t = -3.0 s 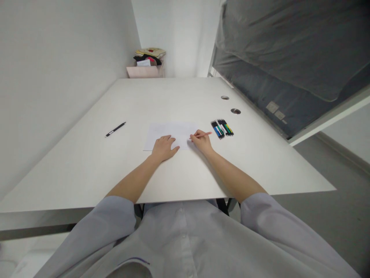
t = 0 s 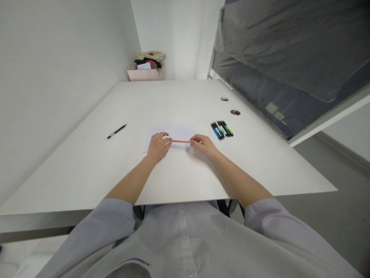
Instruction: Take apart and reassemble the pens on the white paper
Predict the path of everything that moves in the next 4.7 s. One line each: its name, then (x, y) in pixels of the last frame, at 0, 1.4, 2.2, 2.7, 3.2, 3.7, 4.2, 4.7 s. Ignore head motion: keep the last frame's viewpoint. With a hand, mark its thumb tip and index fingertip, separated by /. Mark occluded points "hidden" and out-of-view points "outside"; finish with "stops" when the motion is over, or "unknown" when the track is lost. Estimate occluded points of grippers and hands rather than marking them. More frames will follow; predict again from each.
pink pencil: (182, 141) (200, 133) (212, 130) stops
left hand: (170, 142)/(172, 140) (167, 142)/(167, 133) (169, 143)/(168, 137) (168, 143)/(167, 138) (167, 143)/(162, 137) (168, 144)/(163, 137) (162, 145)/(159, 138) (162, 145)/(159, 138)
right hand: (189, 142)/(190, 143) (201, 137)/(198, 135) (213, 129)/(215, 132) (213, 128)/(216, 133) (193, 141)/(194, 134) (193, 144)/(193, 136) stops

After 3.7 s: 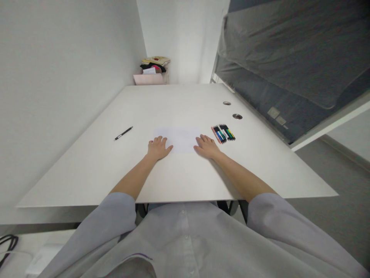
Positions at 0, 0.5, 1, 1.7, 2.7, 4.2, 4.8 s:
black pen barrel: (124, 133) (124, 133) (124, 133) (125, 132) (160, 129) (183, 136) (183, 136)
left hand: (171, 146)/(166, 140) (165, 147)/(163, 141) (165, 147)/(163, 141) (135, 134)/(128, 128) (165, 129)/(165, 130) (172, 136)/(170, 136) (171, 137)/(170, 136)
right hand: (195, 146)/(196, 139) (195, 147)/(196, 140) (195, 147)/(196, 140) (195, 145)/(196, 139) (191, 136)/(190, 135) stops

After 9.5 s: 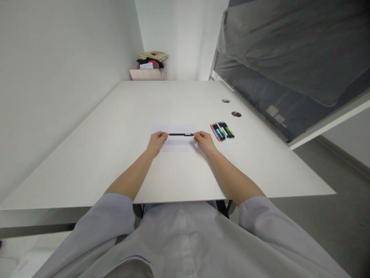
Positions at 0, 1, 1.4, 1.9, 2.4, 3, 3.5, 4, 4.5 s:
black pen barrel: (182, 134) (181, 135) (181, 135) (181, 135) (181, 136) (181, 135) (182, 136) (185, 141) (184, 142)
left hand: (169, 134)/(167, 136) (169, 133)/(167, 138) (169, 133)/(167, 138) (169, 133)/(167, 139) (169, 133)/(167, 139) (169, 132)/(167, 138) (172, 137)/(170, 135) (175, 139)/(175, 140) (174, 136)/(172, 144)
right hand: (193, 133)/(194, 137) (193, 133)/(194, 139) (193, 132)/(195, 139) (193, 132)/(194, 139) (193, 132)/(194, 140) (193, 132)/(194, 139) (192, 137)/(192, 134) (184, 142)/(187, 147) (183, 143)/(186, 147)

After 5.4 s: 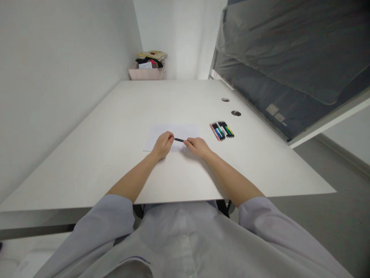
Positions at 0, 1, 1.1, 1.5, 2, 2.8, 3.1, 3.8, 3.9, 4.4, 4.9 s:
left hand: (173, 137)/(173, 140) (173, 136)/(171, 143) (174, 137)/(172, 143) (175, 141)/(176, 140) (168, 138)/(169, 138) (172, 140)/(174, 141) (174, 141)/(176, 141) (178, 144)/(179, 144) (177, 144)/(179, 144) (174, 140)/(176, 141) (174, 142)/(177, 137)
right hand: (183, 141)/(186, 147) (183, 142)/(187, 148) (184, 142)/(187, 148) (185, 142)/(188, 147) (191, 140)/(191, 141) (193, 140)/(188, 137) (185, 142)/(181, 139) (181, 144)/(179, 144) (181, 144)/(180, 144) stops

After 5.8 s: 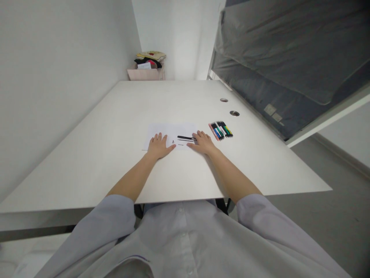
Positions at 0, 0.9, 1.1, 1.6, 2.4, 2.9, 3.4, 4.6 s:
left hand: (175, 145)/(166, 136) (175, 146)/(166, 136) (175, 146)/(167, 136) (178, 148)/(180, 141) (177, 147)/(178, 149) (173, 144)/(175, 145) (175, 144)/(178, 145) (174, 142)/(177, 142)
right hand: (187, 144)/(192, 135) (187, 145)/(192, 135) (187, 145)/(192, 135) (188, 142)/(186, 140) (186, 142)/(185, 143) (187, 143)/(184, 143) stops

